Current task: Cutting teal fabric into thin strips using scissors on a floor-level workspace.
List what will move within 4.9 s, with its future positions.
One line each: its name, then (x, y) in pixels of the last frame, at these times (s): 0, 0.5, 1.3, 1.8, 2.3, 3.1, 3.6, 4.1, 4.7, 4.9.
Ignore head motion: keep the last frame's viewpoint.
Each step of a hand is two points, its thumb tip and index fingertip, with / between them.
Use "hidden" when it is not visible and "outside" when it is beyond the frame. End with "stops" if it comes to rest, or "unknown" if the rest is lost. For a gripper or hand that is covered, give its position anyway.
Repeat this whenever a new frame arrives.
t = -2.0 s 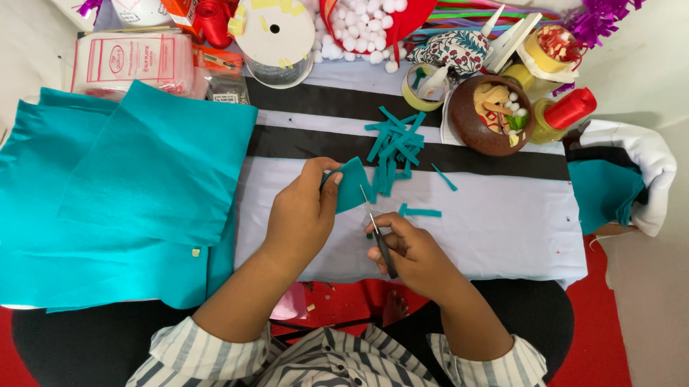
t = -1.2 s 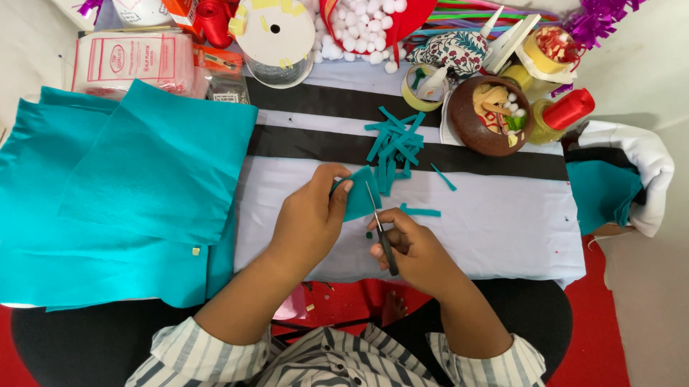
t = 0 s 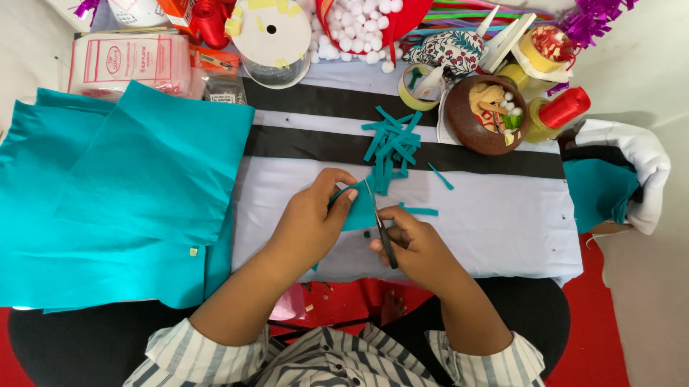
black-handled scissors: (381, 226) (397, 212) (410, 226) (405, 226) (403, 223) (403, 225) (399, 222) (400, 224) (416, 213) (413, 219)
small teal fabric piece: (358, 207) (348, 206) (345, 214) (348, 215) (344, 214) (355, 220) (353, 220) (359, 226) (353, 214) (349, 203)
left hand: (348, 195)/(351, 186) (351, 194)/(354, 177) (345, 187)/(351, 192) (350, 188)/(354, 195) (349, 184)/(354, 193) (361, 198)/(365, 206) (362, 195)/(367, 205) (366, 203)/(372, 210) (357, 196)/(364, 199) (347, 184)/(357, 185)
right hand: (371, 244)/(370, 225) (381, 226)/(383, 206) (400, 246)/(399, 218) (389, 244)/(389, 216) (393, 240)/(391, 216) (389, 242)/(388, 214) (393, 240)/(390, 216) (390, 240)/(387, 215) (406, 229)/(406, 204) (401, 236)/(400, 210)

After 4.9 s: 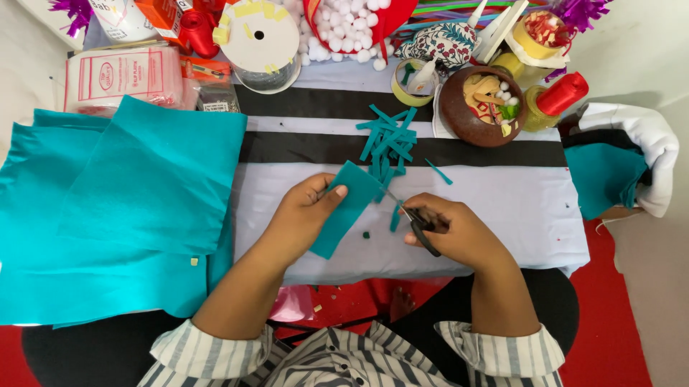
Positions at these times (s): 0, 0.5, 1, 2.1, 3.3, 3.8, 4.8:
small teal fabric piece: (346, 207) (351, 213) (349, 212) (358, 224) (353, 211) (355, 212) (359, 219)
left hand: (343, 189)/(353, 189) (351, 193)/(361, 194) (350, 191)/(361, 195) (363, 206)/(372, 208) (360, 196)/(370, 195) (360, 196)/(371, 197) (365, 207)/(375, 206)

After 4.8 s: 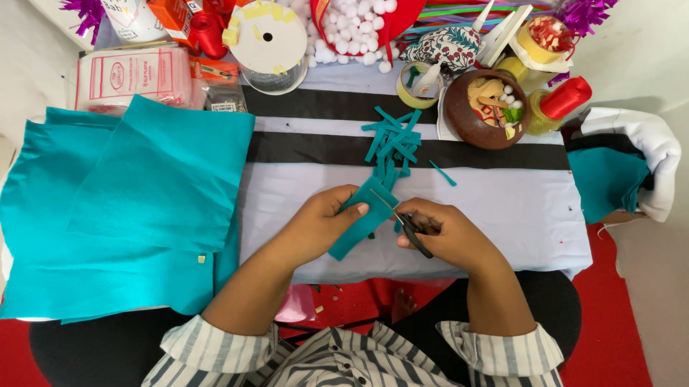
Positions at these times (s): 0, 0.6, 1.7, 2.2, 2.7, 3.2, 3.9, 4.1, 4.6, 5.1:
black-handled scissors: (404, 224) (402, 223) (432, 210) (444, 196) (397, 214) (393, 223) (395, 219) stops
small teal fabric piece: (364, 218) (362, 219) (391, 246) (378, 213) (351, 174) stops
left hand: (370, 206)/(380, 205) (368, 206)/(378, 208) (387, 254)/(388, 240) (370, 206)/(376, 194) (338, 179)/(340, 176) (339, 175)/(340, 175) (344, 179)/(346, 178) stops
right hand: (394, 241)/(392, 217) (395, 241)/(392, 220) (400, 235)/(419, 191) (404, 208)/(439, 172) (378, 233)/(387, 211) (377, 241)/(386, 222) (377, 236)/(384, 217) stops

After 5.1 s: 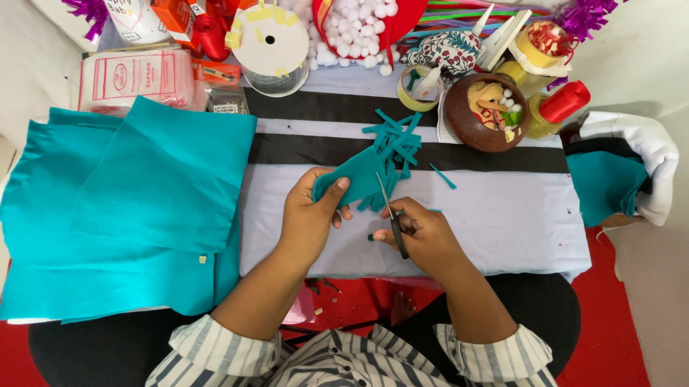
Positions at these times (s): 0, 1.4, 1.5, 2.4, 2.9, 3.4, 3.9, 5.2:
black-handled scissors: (393, 217) (397, 212) (397, 209) (398, 206) (399, 204) (404, 228) (396, 223) (389, 228)
small teal fabric piece: (353, 176) (362, 184) (363, 185) (366, 188) (367, 191) (353, 183) stops
left hand: (344, 182)/(346, 181) (353, 188)/(355, 185) (354, 189)/(355, 186) (357, 191)/(360, 189) (359, 192)/(361, 189) (333, 173)/(347, 188) (333, 174)/(345, 186) (349, 180)/(347, 186)
right hand: (377, 233)/(384, 218) (377, 230)/(386, 210) (375, 227)/(387, 205) (378, 223)/(389, 206) (378, 220)/(389, 206) (383, 248)/(391, 225) (375, 234)/(384, 226) (366, 241)/(379, 229)

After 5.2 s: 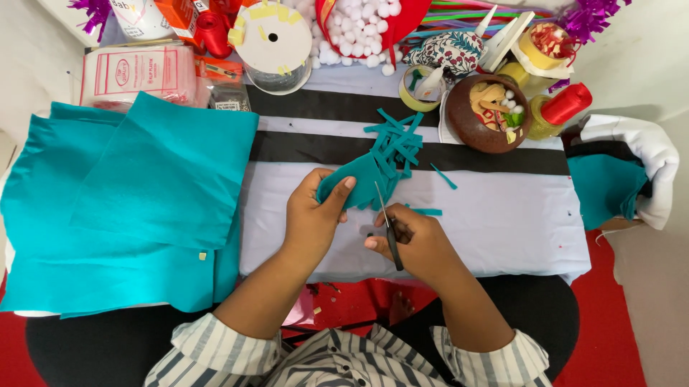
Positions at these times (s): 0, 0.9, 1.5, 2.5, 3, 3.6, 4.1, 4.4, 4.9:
black-handled scissors: (389, 228) (388, 226) (389, 223) (393, 219) (395, 217) (395, 210) (399, 209) (391, 227) (388, 224)
small teal fabric piece: (356, 181) (358, 181) (357, 180) (363, 188) (366, 190) (367, 190) (366, 189) (350, 176) (356, 181)
left hand: (350, 179)/(348, 185) (352, 180)/(350, 187) (350, 178)/(348, 186) (359, 186)/(357, 191) (363, 188)/(361, 195) (365, 190)/(362, 195) (362, 186)/(360, 192) (349, 178)/(349, 182) (354, 182)/(354, 184)
right hand: (366, 240)/(379, 229) (368, 240)/(379, 229) (369, 238)/(381, 227) (374, 232)/(385, 221) (375, 230)/(384, 216) (371, 222)/(380, 212) (377, 221)/(385, 213) (372, 242)/(385, 227) (367, 238)/(378, 225)

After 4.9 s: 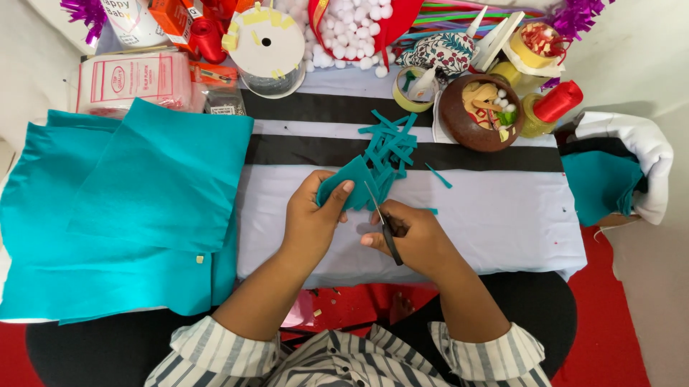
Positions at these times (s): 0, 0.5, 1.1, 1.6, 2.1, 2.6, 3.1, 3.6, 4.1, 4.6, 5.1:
small teal fabric piece: (350, 183) (350, 183) (350, 183) (358, 191) (360, 200) (363, 200) (349, 193) (343, 188) stops
left hand: (349, 183)/(348, 186) (350, 182)/(349, 187) (349, 183)/(349, 186) (359, 190)/(359, 194) (365, 197)/(363, 199) (354, 186)/(364, 199) (336, 179)/(346, 195) (328, 176)/(341, 189) stops
right hand: (363, 239)/(374, 226) (363, 237)/(375, 226) (365, 238)/(376, 226) (367, 234)/(377, 222) (367, 231)/(379, 220) (370, 229)/(381, 221) (362, 250)/(373, 236) (361, 249)/(372, 237) (354, 246)/(365, 237) stops

